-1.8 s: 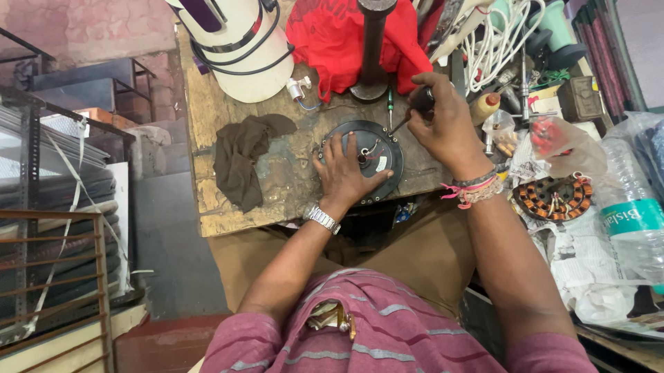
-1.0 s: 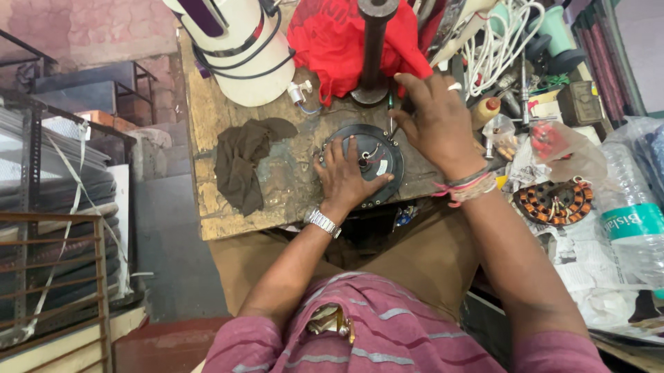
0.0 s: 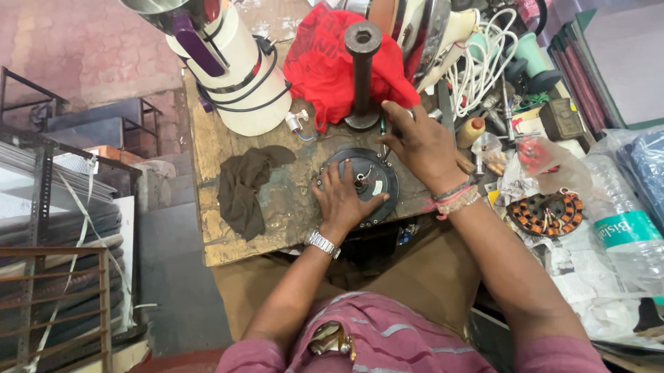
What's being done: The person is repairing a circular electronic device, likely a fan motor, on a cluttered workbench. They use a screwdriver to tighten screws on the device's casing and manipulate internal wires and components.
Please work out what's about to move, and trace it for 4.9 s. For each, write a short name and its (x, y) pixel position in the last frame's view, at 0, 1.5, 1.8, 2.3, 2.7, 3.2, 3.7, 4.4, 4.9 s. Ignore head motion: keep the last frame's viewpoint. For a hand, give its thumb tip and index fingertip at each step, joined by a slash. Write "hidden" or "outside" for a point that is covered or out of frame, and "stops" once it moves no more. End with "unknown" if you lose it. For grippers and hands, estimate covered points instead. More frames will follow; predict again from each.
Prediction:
black-handled screwdriver: (391, 146) (390, 149) (396, 137) (395, 128) (395, 121) (398, 134) (392, 133) (395, 118) (395, 123)
left hand: (386, 198)/(346, 160) (384, 196)/(347, 160) (380, 177)/(356, 146) (370, 173)/(357, 151) (371, 175)/(357, 151) (371, 174)/(356, 150) (369, 172)/(356, 150) (370, 174)/(352, 150) (375, 172)/(344, 144)
right hand: (385, 140)/(387, 103) (386, 146)/(389, 105) (386, 123)/(377, 122) (420, 93)/(402, 104) (403, 115)/(386, 117) (409, 104)/(399, 118) (394, 104)/(387, 118) (381, 95)/(379, 103) (392, 121)/(408, 80)

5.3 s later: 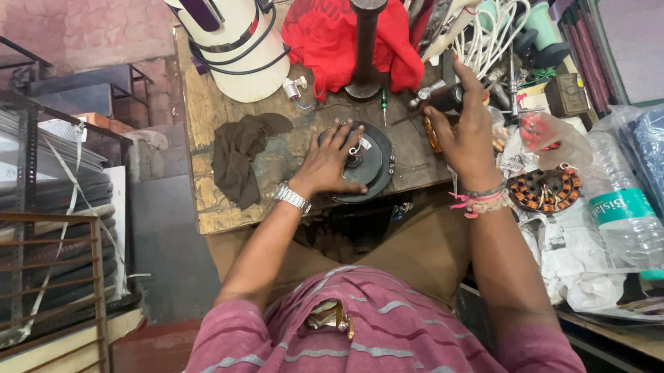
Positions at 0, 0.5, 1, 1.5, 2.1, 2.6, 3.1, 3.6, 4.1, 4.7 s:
round black fan motor: (353, 162) (357, 153) (357, 151) (357, 151) stops
black-handled screwdriver: (423, 109) (426, 114) (421, 111) (403, 108) (400, 104) (397, 108) (406, 101) (400, 96) (402, 93) (405, 92)
left hand: (364, 192)/(360, 126) (386, 168)/(350, 122) (387, 168)/(349, 121) (387, 167)/(350, 121) (387, 166)/(349, 119) (387, 165)/(351, 120) (379, 140)/(362, 107) (380, 142)/(364, 111) (378, 139)/(363, 112) (378, 137)/(362, 110)
right hand: (428, 110)/(459, 62) (429, 116)/(451, 73) (422, 113)/(439, 73) (405, 115)/(396, 73) (402, 110)/(394, 74) (385, 108)/(388, 71) (409, 72)/(408, 90) (401, 65)/(395, 77) (408, 72)/(401, 75) (421, 45)/(410, 58)

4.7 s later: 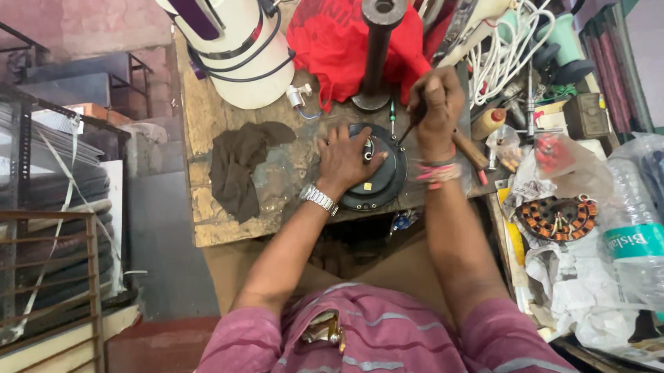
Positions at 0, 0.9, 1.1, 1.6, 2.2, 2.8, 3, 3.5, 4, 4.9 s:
black-handled screwdriver: (415, 121) (411, 117) (413, 122) (408, 121) (416, 119) (450, 146) (444, 147) (439, 141) (429, 131) (420, 126)
left hand: (383, 158)/(368, 128) (383, 157)/(366, 130) (383, 160)/(366, 133) (382, 162)/(365, 134) (380, 160)/(362, 135) (369, 182)/(331, 156) (374, 184)/(353, 127) (386, 173)/(347, 139) (388, 173)/(356, 132) (388, 160)/(357, 136)
right hand: (436, 75)/(423, 85) (417, 89)/(402, 95) (422, 103)/(405, 107) (409, 78)/(400, 88) (417, 77)/(418, 87) (476, 106)/(474, 116) (463, 109)/(463, 117) (455, 103)/(455, 112) (444, 88)/(444, 97) (433, 129)/(415, 98)

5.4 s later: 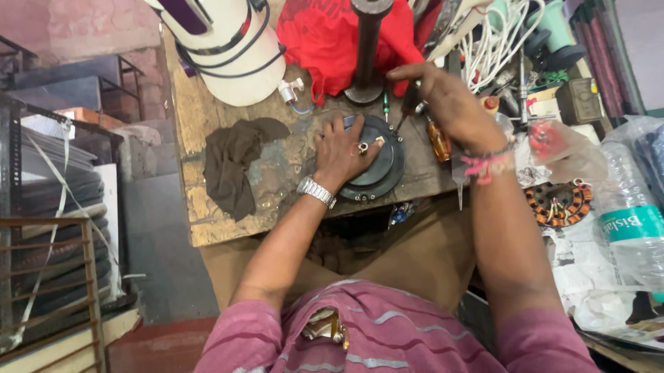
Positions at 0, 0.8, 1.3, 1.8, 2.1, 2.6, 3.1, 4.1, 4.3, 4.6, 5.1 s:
black-handled screwdriver: (407, 108) (411, 99) (413, 99) (420, 96) (411, 103) stops
right hand: (424, 94)/(405, 87) (422, 57)/(408, 68) (414, 64)/(418, 74) (431, 52)/(430, 64) (415, 85)/(414, 92) (399, 81)/(401, 88) (404, 60)/(406, 72) (413, 65)/(414, 77) (412, 66)/(412, 77) (417, 60)/(418, 72) (430, 40)/(428, 56)

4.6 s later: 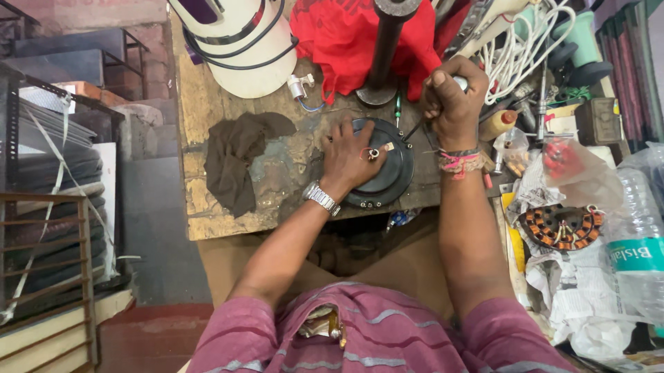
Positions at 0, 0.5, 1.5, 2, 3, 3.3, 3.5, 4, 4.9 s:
black-handled screwdriver: (426, 117) (427, 126) (463, 175) (448, 158) (447, 162) (442, 150) (447, 172) (443, 105) (465, 178)
right hand: (439, 74)/(438, 85) (455, 53)/(450, 69) (479, 104)/(474, 118) (459, 103)/(472, 89) (462, 110)/(473, 107) (468, 95)/(456, 88) (452, 124)/(448, 120) (437, 81)/(442, 93) (469, 155)/(492, 153)

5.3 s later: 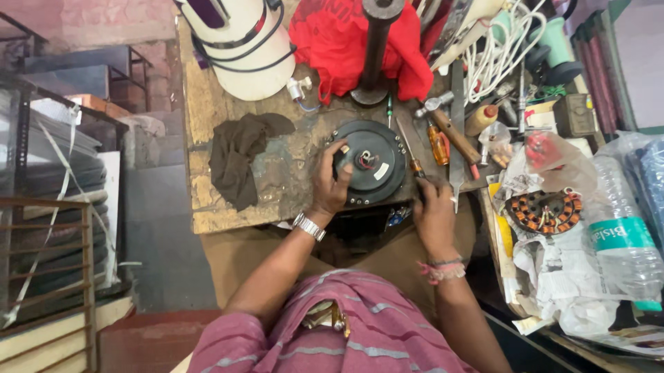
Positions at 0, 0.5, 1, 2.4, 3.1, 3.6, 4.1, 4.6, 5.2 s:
round black fan motor: (365, 163) (362, 167) (379, 209) (357, 160) (359, 156) (359, 152) (363, 148) stops
black-handled screwdriver: (412, 160) (408, 139) stops
left hand: (352, 164)/(344, 139) (392, 136)/(384, 156) (423, 185)/(408, 200) (381, 111)/(376, 137) (382, 111)/(378, 135) (381, 112)/(378, 133) (384, 113)/(381, 133) stops
right hand: (419, 200)/(421, 178) (394, 192)/(387, 194) (360, 168)/(359, 164) (402, 249)/(403, 249) stops

